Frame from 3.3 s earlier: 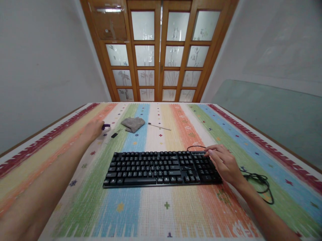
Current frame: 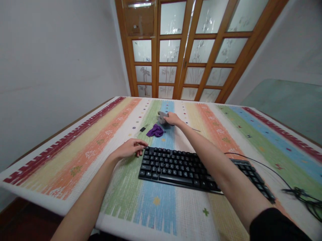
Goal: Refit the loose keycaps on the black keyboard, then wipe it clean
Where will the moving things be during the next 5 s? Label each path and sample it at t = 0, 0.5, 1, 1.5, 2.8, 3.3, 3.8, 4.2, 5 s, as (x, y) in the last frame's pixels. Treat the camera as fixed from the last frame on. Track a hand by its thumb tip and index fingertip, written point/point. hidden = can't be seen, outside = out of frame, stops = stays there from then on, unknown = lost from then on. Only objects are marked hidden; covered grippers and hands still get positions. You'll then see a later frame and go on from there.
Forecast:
gray cloth: (162, 118) (144, 147) (144, 145) (146, 140) (155, 146) (159, 141) (159, 147) (153, 137) (148, 137)
left hand: (146, 149)/(148, 148) (144, 154)/(145, 151) (145, 153)/(144, 152) (144, 152)/(144, 150) (150, 148)/(147, 148) (149, 148)/(148, 148) (149, 148)/(148, 148) (148, 140)/(147, 148) (146, 136)/(145, 149)
right hand: (162, 118)/(165, 117) (144, 150)/(151, 146) (146, 148)/(152, 146) (147, 140)/(151, 140) (159, 150)/(160, 147) (164, 143)/(162, 139) (163, 151)/(163, 149) (154, 138)/(155, 138) (148, 140)/(152, 140)

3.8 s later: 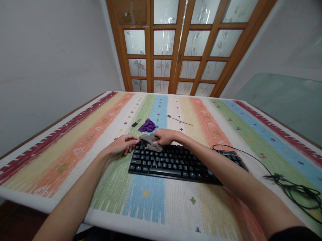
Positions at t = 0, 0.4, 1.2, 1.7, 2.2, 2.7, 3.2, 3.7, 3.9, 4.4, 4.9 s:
gray cloth: (151, 141) (144, 132) (139, 132) (143, 138) (151, 143) (155, 131) (159, 142) (166, 143) (165, 143) (171, 140) (171, 142)
left hand: (140, 142)/(139, 143) (139, 134)/(138, 143) (136, 131)/(136, 144) (138, 133)/(137, 142) (139, 133)/(138, 142) stops
right hand: (155, 145)/(155, 143) (145, 133)/(147, 133) (139, 135)/(143, 135) (143, 142)/(147, 142) (152, 147)/(155, 143) (157, 134)/(159, 133) (160, 146)/(161, 144) (166, 145)/(170, 144) (166, 147)/(169, 145) (172, 142)/(173, 139) (175, 144)/(175, 144)

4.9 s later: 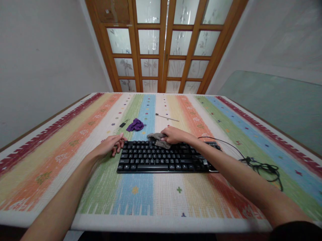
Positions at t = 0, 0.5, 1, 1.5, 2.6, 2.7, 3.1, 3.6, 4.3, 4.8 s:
gray cloth: (159, 139) (169, 140) (174, 138) (173, 137) (186, 139) (185, 137) (194, 139) (188, 133) (122, 146) (126, 145)
right hand: (162, 140)/(163, 140) (171, 142)/(172, 142) (175, 141)/(176, 142) (177, 139)/(179, 139) (189, 142)/(189, 141) (188, 140)/(188, 140) (196, 142)/(195, 140) (192, 136)/(193, 136) (129, 150)/(124, 150) (137, 149)/(132, 150)

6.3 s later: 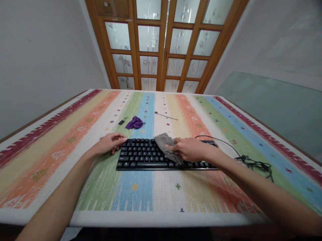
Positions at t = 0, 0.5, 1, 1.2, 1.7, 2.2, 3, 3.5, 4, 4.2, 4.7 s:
gray cloth: (168, 147) (178, 148) (187, 147) (191, 147) (151, 144) (122, 148) (149, 149) (167, 152) (181, 154) (186, 154) (193, 154)
left hand: (129, 140)/(126, 142) (129, 140)/(127, 141) (129, 140)/(127, 141) (129, 140)/(126, 141) (128, 138)/(125, 142) (124, 130)/(125, 140) (129, 146)/(127, 141) stops
right hand: (176, 152)/(166, 149) (186, 153)/(178, 152) unknown

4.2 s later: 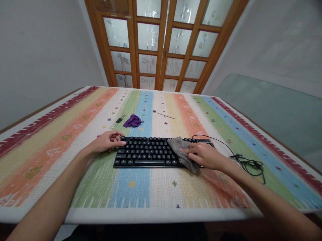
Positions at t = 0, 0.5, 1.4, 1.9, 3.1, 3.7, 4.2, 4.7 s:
gray cloth: (183, 152) (190, 152) (120, 152) (123, 151) (174, 154) (191, 156) (147, 152) (116, 157)
left hand: (127, 143)/(124, 139) (127, 143)/(125, 139) (126, 136)/(125, 139) (126, 138)/(125, 139) (126, 148)/(125, 139) (127, 144)/(125, 139) (127, 138)/(125, 139) (126, 138)/(125, 138)
right hand: (188, 153)/(180, 152) (196, 151)/(186, 153) (128, 153)/(120, 149) (129, 155)/(127, 152) (181, 159)/(170, 154) (197, 157)/(186, 155) (159, 154)/(148, 149) (118, 165)/(120, 159)

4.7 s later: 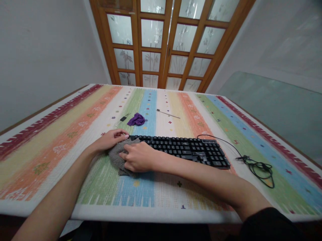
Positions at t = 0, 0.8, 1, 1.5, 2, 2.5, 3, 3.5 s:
gray cloth: (121, 155) (158, 159) (166, 159) (187, 160) (198, 158) (125, 162) (122, 160) (152, 161)
right hand: (122, 163)/(125, 157) (162, 165)/(155, 159) (172, 166)/(163, 159) (193, 163)/(184, 159) (204, 159)/(192, 156) (137, 168)/(126, 160) (124, 172)/(126, 164) (155, 172)/(151, 161)

